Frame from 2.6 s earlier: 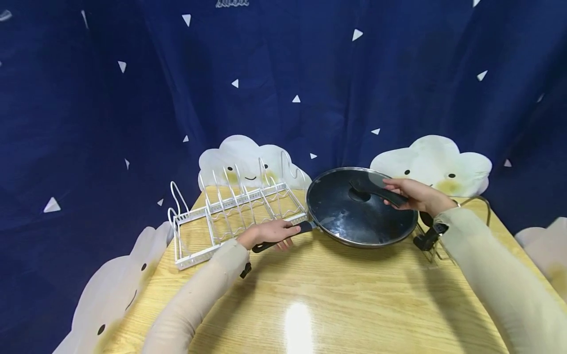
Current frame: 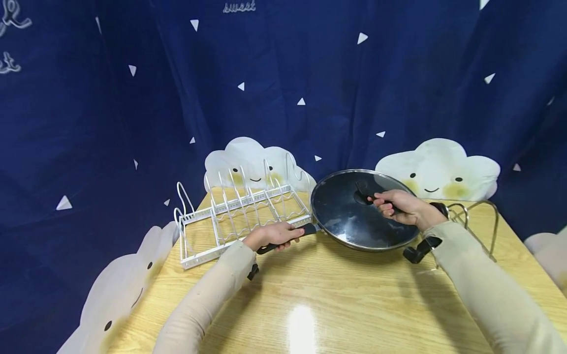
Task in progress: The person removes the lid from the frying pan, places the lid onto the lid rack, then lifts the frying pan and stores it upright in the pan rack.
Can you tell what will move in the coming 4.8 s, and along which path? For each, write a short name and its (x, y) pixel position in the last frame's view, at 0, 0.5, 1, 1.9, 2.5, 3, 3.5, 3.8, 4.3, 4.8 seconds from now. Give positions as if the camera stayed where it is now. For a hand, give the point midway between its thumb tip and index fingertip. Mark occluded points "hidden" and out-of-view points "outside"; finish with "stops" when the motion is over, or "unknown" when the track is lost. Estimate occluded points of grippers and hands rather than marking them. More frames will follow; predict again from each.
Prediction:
glass pan lid with black handle: (367, 208) (368, 202) (374, 193) (420, 171) (465, 163) (499, 160) (512, 160) (522, 159) (539, 162) (538, 170)
left hand: (302, 238) (303, 238) (303, 237) (341, 216) (378, 220) (417, 226) (440, 228) (441, 220) (450, 212) (448, 211)
right hand: (373, 197) (377, 192) (384, 187) (425, 178) (462, 177) (491, 175) (500, 175) (509, 174) (521, 179) (517, 185)

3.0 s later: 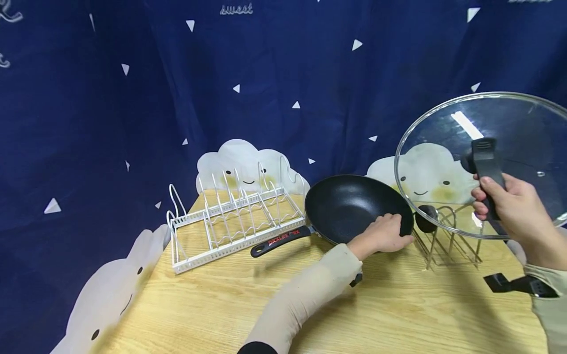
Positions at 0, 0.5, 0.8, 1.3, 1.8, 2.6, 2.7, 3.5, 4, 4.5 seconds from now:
glass pan lid with black handle: (487, 164) (499, 164) (508, 163) (524, 166) (522, 174) (521, 185) (518, 188) (504, 204) (496, 211) (488, 215)
left hand: (409, 228) (431, 230) (432, 222) (440, 214) (438, 214) (436, 221) stops
right hand: (480, 179) (488, 179) (496, 178) (507, 183) (504, 188) (491, 205) (489, 207) (467, 222) (459, 231) (453, 235)

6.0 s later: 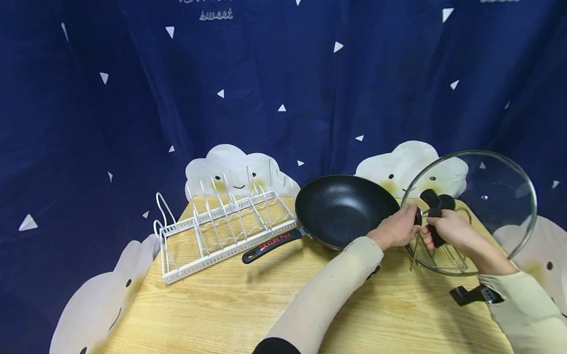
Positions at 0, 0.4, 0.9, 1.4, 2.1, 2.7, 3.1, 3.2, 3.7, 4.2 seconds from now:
left hand: (421, 215) (421, 215) (417, 214) (375, 219) (297, 231) (271, 241) (272, 248) (272, 249) (279, 259) (292, 268)
right hand: (426, 221) (426, 220) (437, 210) (420, 209) (333, 253) (292, 249) (283, 236) (282, 236) (287, 243) (297, 249)

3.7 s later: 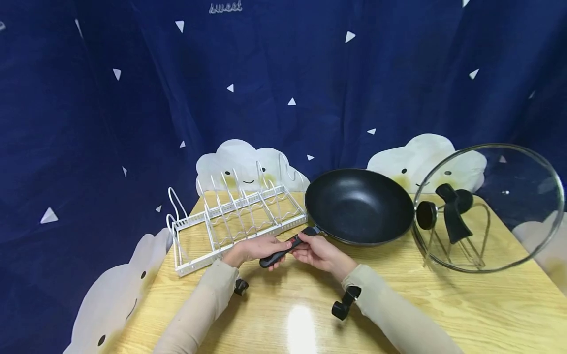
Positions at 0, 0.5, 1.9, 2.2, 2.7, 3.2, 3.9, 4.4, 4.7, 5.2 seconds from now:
black frying pan: (360, 206) (359, 205) (358, 203) (358, 204) (357, 204) (358, 204) (358, 204) (358, 203) (359, 196) (359, 181)
left hand: (289, 255) (302, 264) (348, 287) (359, 290) (378, 288) (386, 285) (387, 280) (388, 286) (388, 285) (390, 280)
right hand: (297, 238) (307, 245) (337, 258) (342, 258) (350, 258) (359, 258) (360, 256) (359, 257) (359, 254) (358, 245)

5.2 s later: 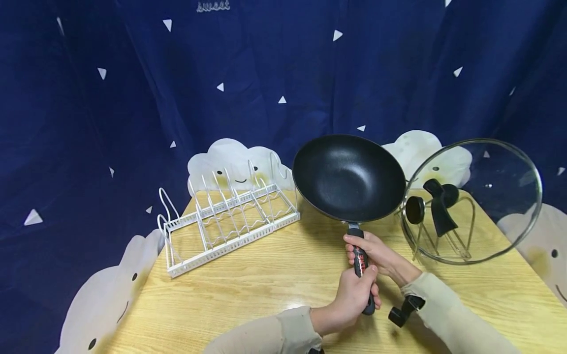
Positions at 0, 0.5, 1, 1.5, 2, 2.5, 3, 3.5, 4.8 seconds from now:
black frying pan: (349, 178) (346, 164) (346, 153) (342, 144) (338, 134) (332, 130) (311, 125) (291, 128) (266, 145)
left hand: (379, 274) (375, 266) (366, 264) (362, 261) (355, 262) (346, 260) (338, 259) (327, 252) (314, 246)
right hand: (349, 241) (344, 230) (339, 226) (331, 226) (324, 226) (319, 219) (309, 220) (297, 218) (283, 222)

